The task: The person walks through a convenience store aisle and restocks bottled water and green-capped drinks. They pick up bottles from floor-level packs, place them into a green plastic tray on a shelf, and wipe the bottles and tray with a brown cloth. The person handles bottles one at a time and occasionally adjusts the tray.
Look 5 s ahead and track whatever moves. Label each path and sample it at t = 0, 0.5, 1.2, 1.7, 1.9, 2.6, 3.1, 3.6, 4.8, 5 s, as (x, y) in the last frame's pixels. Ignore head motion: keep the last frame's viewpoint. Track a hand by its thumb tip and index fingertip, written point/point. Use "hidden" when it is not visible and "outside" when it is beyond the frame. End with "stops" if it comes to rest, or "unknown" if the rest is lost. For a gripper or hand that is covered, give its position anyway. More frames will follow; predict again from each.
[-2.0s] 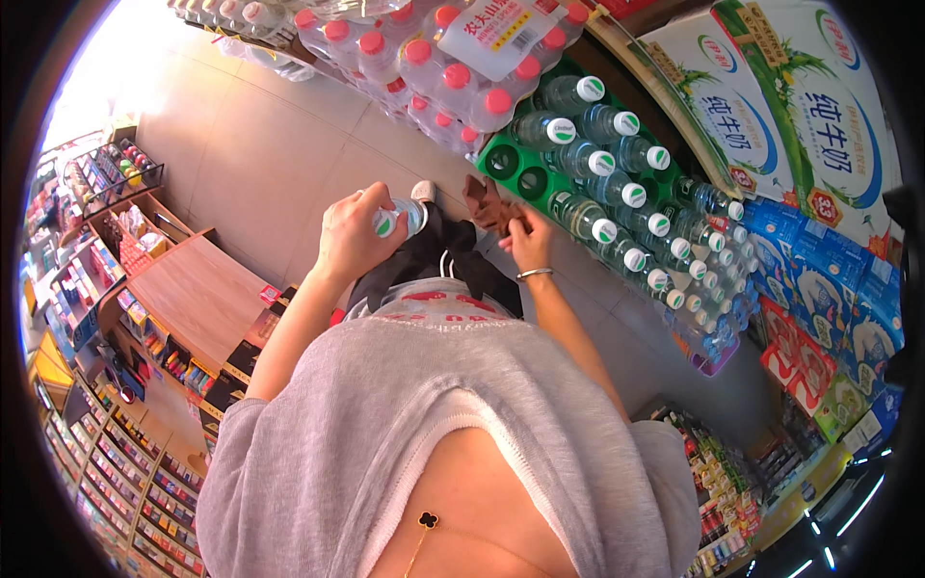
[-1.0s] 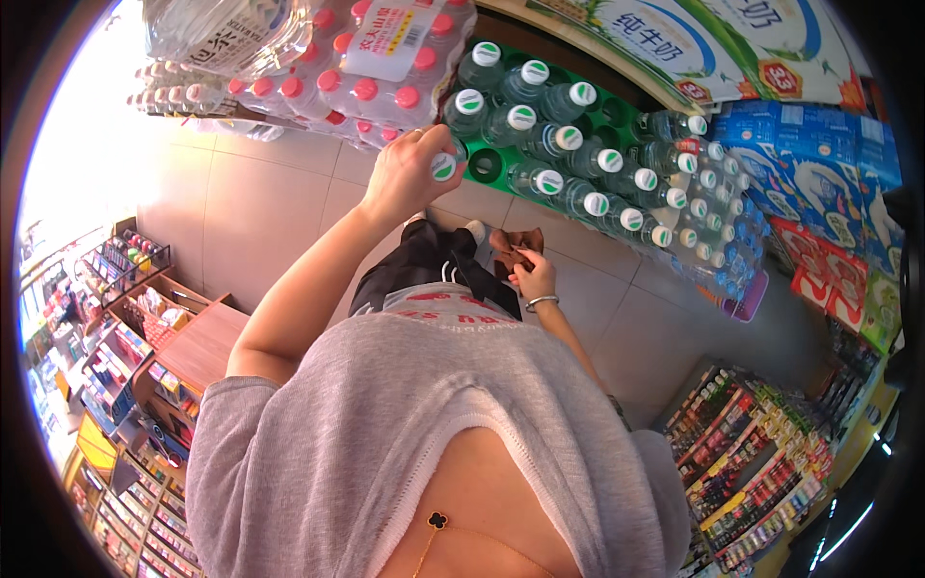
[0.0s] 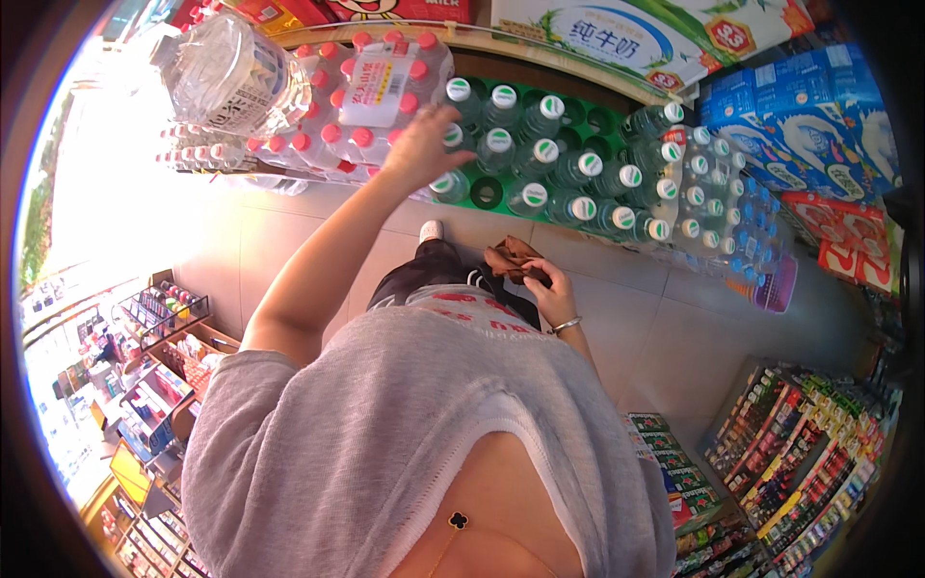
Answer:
brown cloth: (513, 260) (474, 183) (387, 144) (429, 219) (478, 245) (657, 380) (693, 335) (730, 161) (537, 188) (545, 133)
green-label water bottle: (455, 139) (315, 58) (146, 118) (230, 69) (286, 40) (344, 70) (321, 69) stops
green-label water bottle: (462, 100) (462, 100) (462, 100) (462, 100) (462, 100) (462, 100) (462, 100) (466, 100) (241, 197) (237, 188)
left hand: (468, 148)/(452, 126) (286, 21)/(287, 30) (94, 156)/(103, 155) (280, 47)/(262, 56) (328, 12)/(312, 23) (384, 40)/(350, 31) (440, 73)/(411, 33) (484, 106)/(465, 89) (240, 184)/(228, 193) (247, 164)/(228, 181)
right hand: (527, 280)/(525, 269) (508, 275)/(516, 229) (432, 74)/(389, 82) (486, 223)/(494, 215) (581, 265)/(565, 248) (778, 504)/(780, 488) (806, 427)/(816, 384) (841, 228)/(821, 148) (504, 138)/(489, 121) (489, 153)/(486, 146)

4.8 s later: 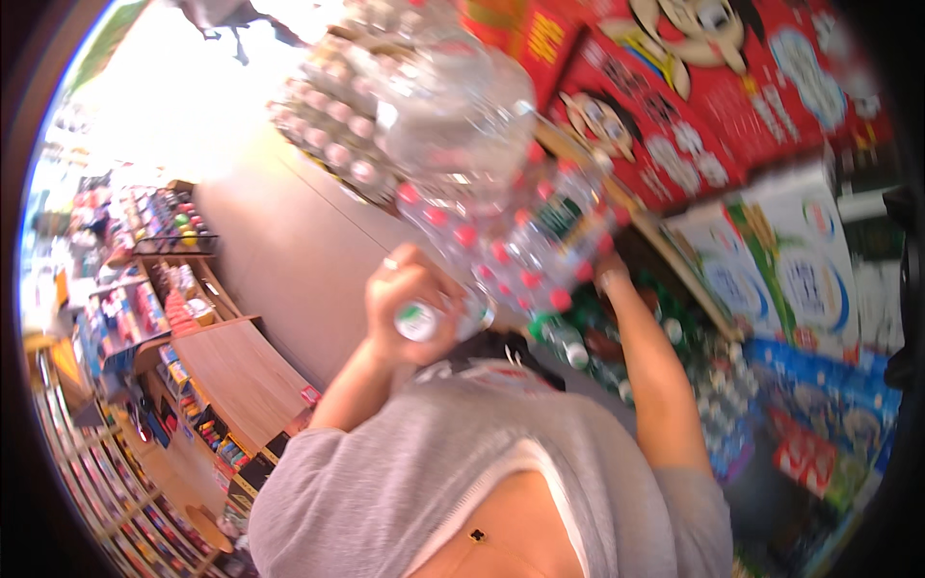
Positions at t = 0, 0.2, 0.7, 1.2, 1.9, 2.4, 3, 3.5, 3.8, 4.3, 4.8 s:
brown cloth: (603, 344) (633, 306) (600, 276) (624, 307) (687, 399) (688, 487) (737, 462) (670, 288) (616, 344) (602, 349) (608, 336)
green-label water bottle: (441, 315) (446, 309) (465, 315) (439, 321) (558, 223) (549, 210) (567, 218) stops
green-label water bottle: (639, 306) (639, 306) (639, 306) (639, 306) (639, 306) (639, 306) (633, 303) (572, 315) (409, 348) (457, 328) (454, 327)
left hand: (452, 307)/(435, 310) (473, 295)/(447, 303) (504, 313)/(478, 313) (468, 309)/(444, 316) (623, 179)/(615, 144) (585, 150)/(579, 116) (622, 316)/(646, 289) (517, 278)/(512, 227) (334, 299)/(385, 277) (387, 277)/(431, 259) (387, 273)/(428, 259)
right hand: (598, 290)/(592, 266) (583, 299)/(581, 289) (557, 291)/(559, 267) (571, 314)/(579, 301) (753, 429)/(747, 429) (724, 546)/(740, 509) (776, 492)/(788, 468) (710, 245)/(710, 235) (583, 264)/(587, 244) (591, 284)/(586, 274) (596, 257)/(601, 234)

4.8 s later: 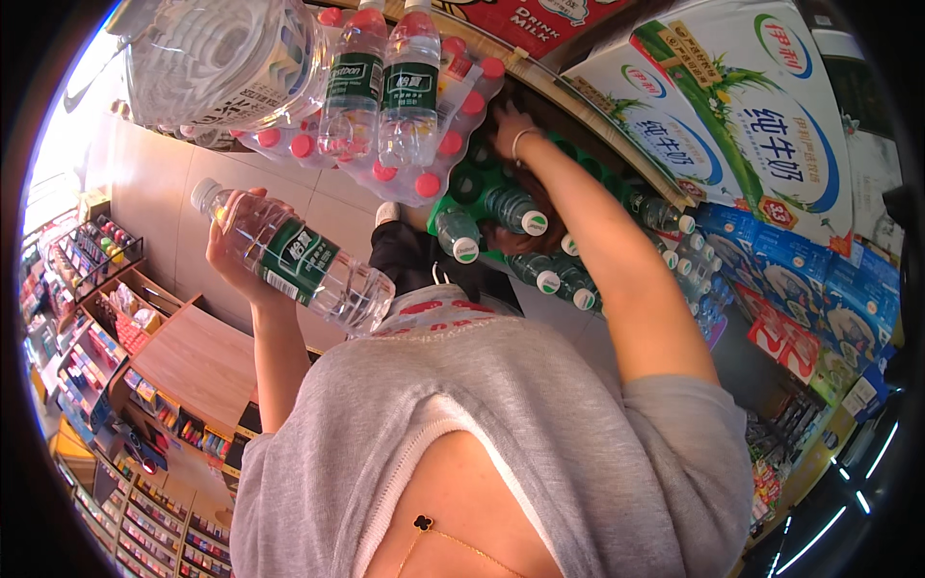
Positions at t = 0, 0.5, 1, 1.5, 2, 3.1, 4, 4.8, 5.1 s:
brown cloth: (526, 217) (547, 216) (536, 230) (528, 239) (560, 170) (661, 370) (501, 231) (486, 215) (497, 206)
green-label water bottle: (296, 259) (270, 279) (275, 262) (283, 260) (289, 237) (503, 154) stops
green-label water bottle: (516, 210) (516, 210) (516, 210) (516, 210) (516, 210) (516, 210) (366, 215) (348, 199) (360, 201)
left hand: (211, 227)/(257, 192) (186, 256)/(215, 219) (187, 234)/(224, 192) (197, 226)/(238, 192) (187, 211)/(235, 159) (493, 197)/(517, 156) (355, 251)/(357, 160) (337, 232)/(350, 153) (349, 233)/(364, 154)
right hand: (493, 130)/(496, 103) (517, 159)/(521, 140) (523, 137)/(521, 127) (527, 188)/(515, 170) (578, 128)/(567, 133) (743, 393)/(728, 401) (523, 157)/(547, 144) (485, 210)/(495, 206) (490, 191)/(523, 167)

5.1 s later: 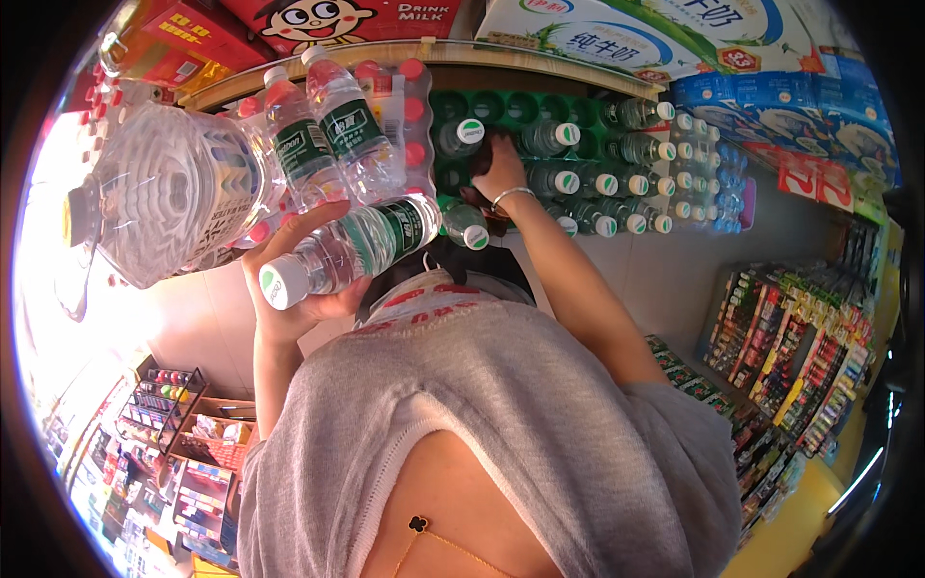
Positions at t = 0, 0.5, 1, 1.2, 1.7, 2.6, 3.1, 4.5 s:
brown cloth: (488, 181) (485, 201) (545, 163) (611, 136) (521, 104) (646, 88) (525, 108) (579, 116)
green-label water bottle: (357, 249) (366, 257) (350, 260) (354, 254) (371, 258) (377, 250) (390, 266) (408, 261)
left hand: (362, 279)/(339, 209) (371, 286)/(347, 225) (357, 290)/(331, 228) (362, 281)/(334, 222) (385, 286)/(347, 226) (391, 276)/(351, 217) (408, 290)/(367, 235) (426, 280)/(385, 226)
right hand: (476, 172)/(493, 135) (477, 166)/(481, 155) (570, 149)/(556, 125) (683, 105)/(672, 71) (549, 49)/(536, 55) (722, 69)/(697, 40) (538, 117)/(514, 98) (586, 107)/(576, 104)

